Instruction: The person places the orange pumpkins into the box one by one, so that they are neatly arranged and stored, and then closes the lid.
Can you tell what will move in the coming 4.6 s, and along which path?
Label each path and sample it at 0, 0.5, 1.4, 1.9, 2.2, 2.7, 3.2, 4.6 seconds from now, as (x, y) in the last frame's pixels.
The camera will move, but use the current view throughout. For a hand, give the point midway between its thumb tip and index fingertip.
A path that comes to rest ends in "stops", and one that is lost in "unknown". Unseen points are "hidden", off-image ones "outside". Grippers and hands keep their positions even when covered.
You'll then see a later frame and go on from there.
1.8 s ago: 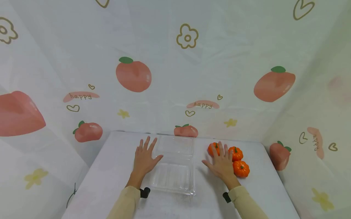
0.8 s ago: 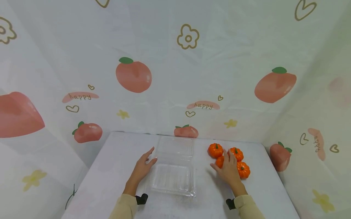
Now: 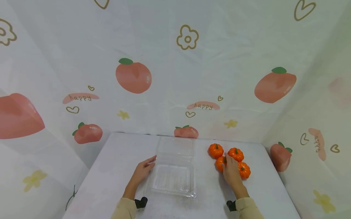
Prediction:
small orange pumpkin: (221, 164) (221, 164) (220, 162) (221, 154) (216, 150) (208, 147) (198, 147) (177, 157)
right hand: (223, 160) (221, 163) (221, 162) (221, 153) (218, 149) (209, 146) (198, 146) (176, 156)

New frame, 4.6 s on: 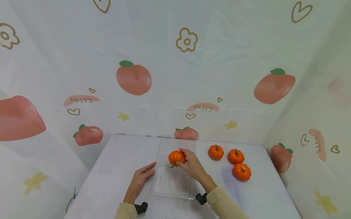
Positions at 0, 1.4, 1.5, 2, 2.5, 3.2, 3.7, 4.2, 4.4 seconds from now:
small orange pumpkin: (177, 158) (167, 168) (167, 168) (164, 169) stops
right hand: (176, 158) (165, 170) (165, 170) (163, 168) (163, 173) (165, 173) (166, 164) (172, 160) (174, 160)

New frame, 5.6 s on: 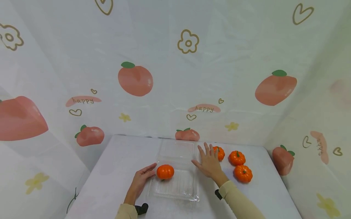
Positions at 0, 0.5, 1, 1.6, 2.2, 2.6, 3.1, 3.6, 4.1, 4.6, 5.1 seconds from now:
small orange pumpkin: (218, 153) (218, 153) (218, 153) (216, 153) (215, 153) (214, 153) (213, 148) (212, 145) (208, 145) (202, 147) (199, 150)
right hand: (194, 154) (205, 152) (212, 151) (218, 151) (215, 153) (215, 154) (213, 148) (211, 145) (208, 145) (203, 147) (200, 151)

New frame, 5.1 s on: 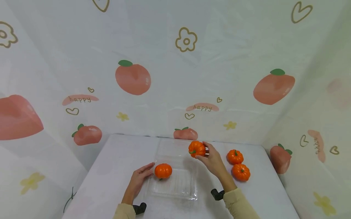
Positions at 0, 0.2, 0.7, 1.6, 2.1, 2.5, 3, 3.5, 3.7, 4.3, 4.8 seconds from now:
small orange pumpkin: (197, 149) (195, 152) (189, 158) (185, 167) (185, 170) (185, 171) (185, 173) (184, 173) (183, 174) (181, 186) (181, 186)
right hand: (198, 150) (195, 153) (189, 161) (184, 169) (183, 172) (183, 174) (183, 174) (183, 176) (182, 174) (187, 166) (194, 161)

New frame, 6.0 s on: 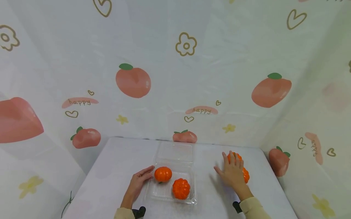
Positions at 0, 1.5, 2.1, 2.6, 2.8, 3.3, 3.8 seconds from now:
small orange pumpkin: (244, 175) (239, 174) (239, 172) (237, 164) (234, 161) (225, 159) (216, 159)
right hand: (219, 161) (238, 173) (239, 173) (237, 164) (234, 161) (226, 159) (215, 160)

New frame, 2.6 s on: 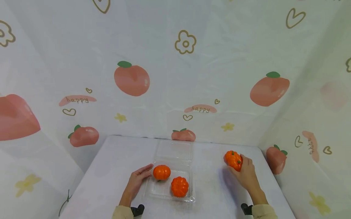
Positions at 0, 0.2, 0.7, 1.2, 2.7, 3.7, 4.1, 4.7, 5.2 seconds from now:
small orange pumpkin: (235, 162) (233, 160) (224, 157) (215, 157) (186, 166) (169, 181) (166, 185) (164, 186) (161, 187)
right hand: (236, 163) (233, 159) (225, 158) (214, 158) (184, 168) (166, 182) (162, 185) (159, 187) (161, 188)

